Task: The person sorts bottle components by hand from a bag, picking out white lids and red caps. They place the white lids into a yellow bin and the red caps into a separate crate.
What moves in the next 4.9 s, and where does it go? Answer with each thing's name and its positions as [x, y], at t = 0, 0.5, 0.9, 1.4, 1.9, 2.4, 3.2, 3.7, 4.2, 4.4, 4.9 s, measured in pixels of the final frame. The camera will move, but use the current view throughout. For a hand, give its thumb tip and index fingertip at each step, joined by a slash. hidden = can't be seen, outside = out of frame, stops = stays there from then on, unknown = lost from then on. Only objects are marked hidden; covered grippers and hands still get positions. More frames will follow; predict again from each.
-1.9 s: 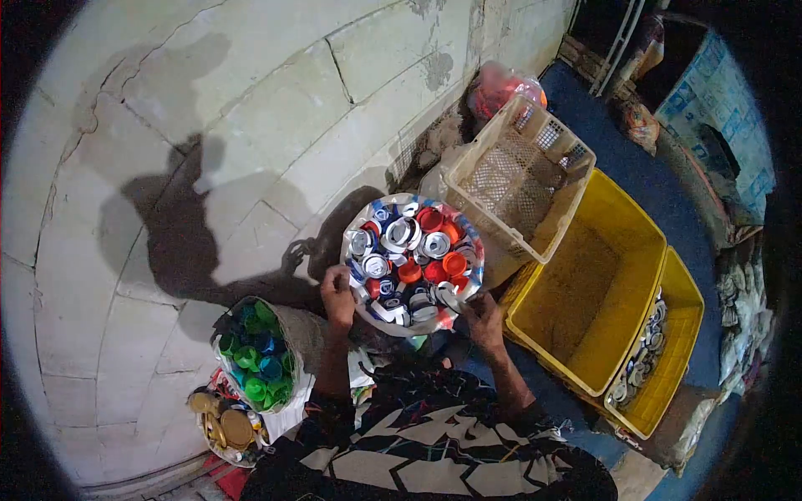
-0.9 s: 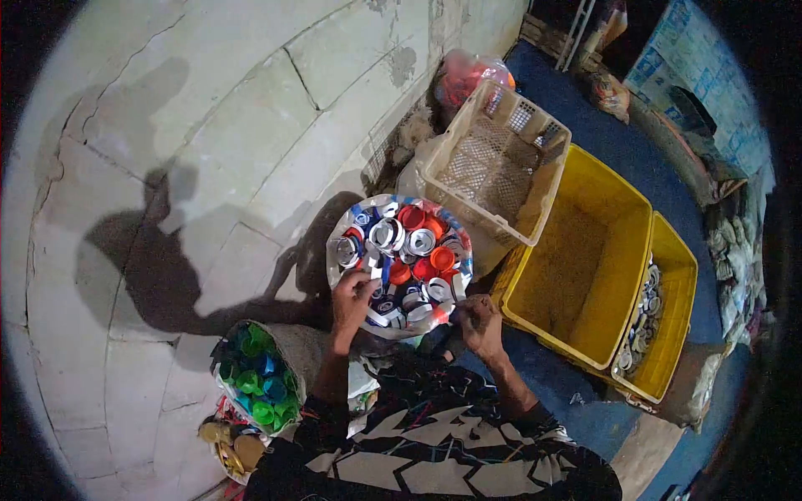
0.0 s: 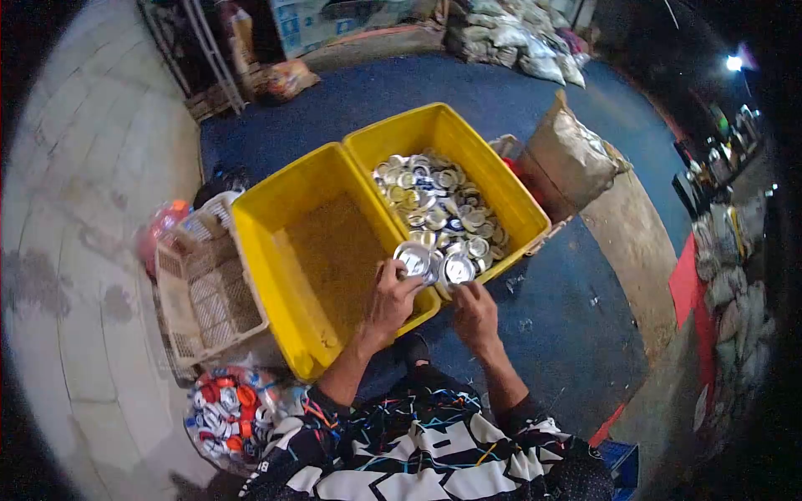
clear plastic bag of lids and caps: [238, 416] [238, 416] [238, 416] [244, 421] [252, 421] [251, 418] [261, 418] [262, 421] [252, 420] [250, 421] [258, 416]
white lid: [459, 269] [479, 238] hidden hidden hidden hidden hidden hidden hidden hidden hidden
left hand: [419, 290]/[420, 281] [417, 269]/[409, 267] [285, 358]/[283, 366] [185, 419]/[179, 417] [187, 403]/[194, 408] [190, 400]/[188, 398] [198, 390]/[201, 396] [194, 395]/[204, 399] [185, 422]/[190, 425] [203, 452]/[207, 453] [224, 463]/[223, 459]
right hand: [454, 299]/[452, 288] [479, 271]/[482, 260] [367, 282]/[363, 274] [219, 379]/[214, 368] [214, 372]/[217, 372] [217, 370]/[218, 362] [229, 373]/[231, 364] [231, 368]/[234, 364] [244, 378]/[252, 371] [249, 394]/[257, 386] [276, 378]/[274, 381]

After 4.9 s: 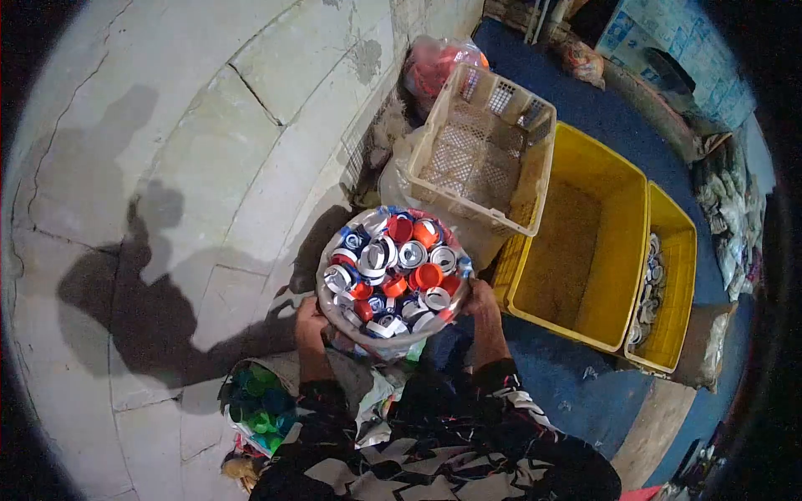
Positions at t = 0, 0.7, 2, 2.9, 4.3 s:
left hand: [328, 297]/[328, 290] [361, 331]/[350, 333] [355, 329]/[341, 331] [346, 327]/[349, 325] [375, 362]/[371, 351]
right hand: [467, 276]/[458, 275] [447, 306]/[446, 314] [450, 311]/[440, 311] [445, 380]/[430, 364] [434, 327]/[438, 310]

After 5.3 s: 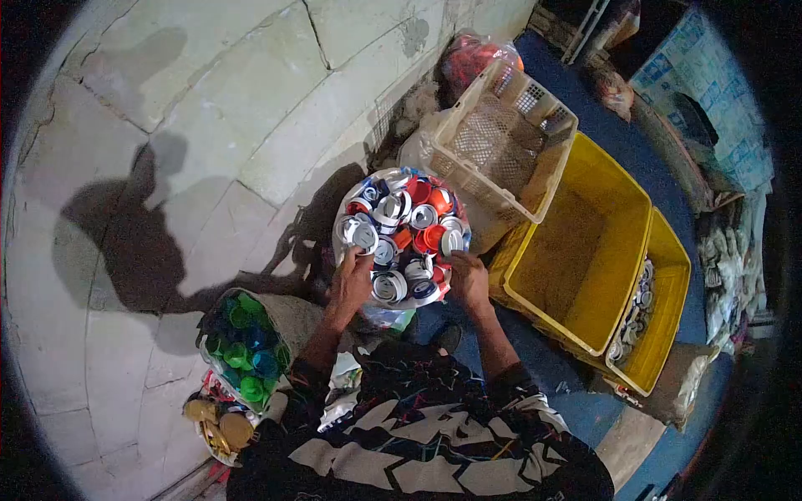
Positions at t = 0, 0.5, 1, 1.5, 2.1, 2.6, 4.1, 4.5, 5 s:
white lid: [363, 238] [373, 230] [562, 299] [665, 333] hidden hidden hidden hidden hidden
white lid: [452, 243] [466, 257] [569, 332] [658, 368] hidden hidden hidden hidden hidden
red cap: [402, 238] [402, 238] [402, 238] [402, 238] [402, 238] [402, 238] [540, 314] [614, 404] [678, 397]
red cap: [432, 238] [432, 238] [432, 238] [432, 238] [432, 238] [432, 238] [557, 341] [605, 416] [669, 411]
left hand: [367, 269]/[370, 253] [387, 258]/[386, 251] [554, 327]/[556, 320] [649, 350]/[655, 344] [605, 318]/[595, 314] [422, 281]/[415, 276] [535, 333]/[532, 326] [604, 411]/[607, 406] [672, 396]/[674, 395]
right hand: [453, 268]/[446, 259] [468, 286]/[460, 276] [559, 350]/[560, 341] [648, 375]/[654, 371] [620, 346]/[625, 340] [481, 266]/[476, 256] [552, 359]/[554, 356] [596, 427]/[598, 425] [661, 414]/[664, 415]

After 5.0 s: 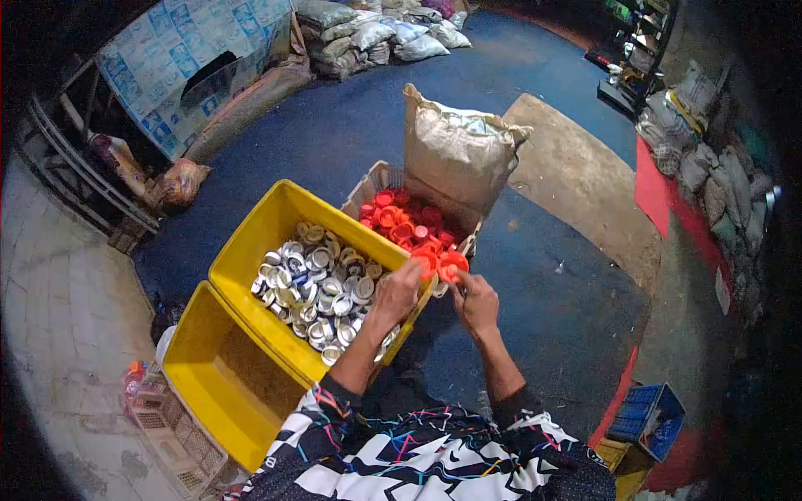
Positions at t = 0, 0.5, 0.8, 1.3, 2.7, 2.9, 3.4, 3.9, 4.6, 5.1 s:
red cap: outside outside outside outside outside outside outside outside [302, 496] [419, 379]
red cap: hidden hidden hidden outside outside outside outside outside outside [362, 390]
left hand: [417, 280]/[416, 274] [379, 334]/[372, 341] [355, 438]/[356, 449] outside outside outside outside outside outside [368, 402]/[365, 399]
right hand: [453, 287]/[458, 276] [455, 307]/[459, 295] [420, 373]/[422, 363] [343, 487]/[340, 481] outside outside outside outside outside [419, 396]/[416, 393]

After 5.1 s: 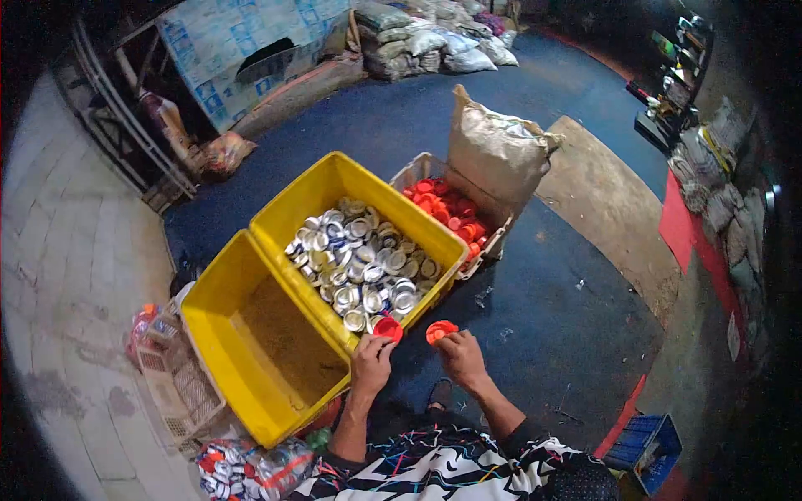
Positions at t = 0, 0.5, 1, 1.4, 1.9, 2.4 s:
red cap: [441, 333] [470, 187] hidden hidden hidden hidden
red cap: [387, 331] [437, 180] hidden hidden hidden hidden
left hand: [390, 344]/[388, 341] [437, 190]/[435, 184] [394, 263]/[392, 265] [361, 415]/[364, 432] outside outside
right hand: [439, 350]/[437, 345] [476, 203]/[474, 189] [476, 248]/[475, 239] [426, 353]/[419, 349] [310, 484]/[304, 481] [285, 499]/[281, 495]

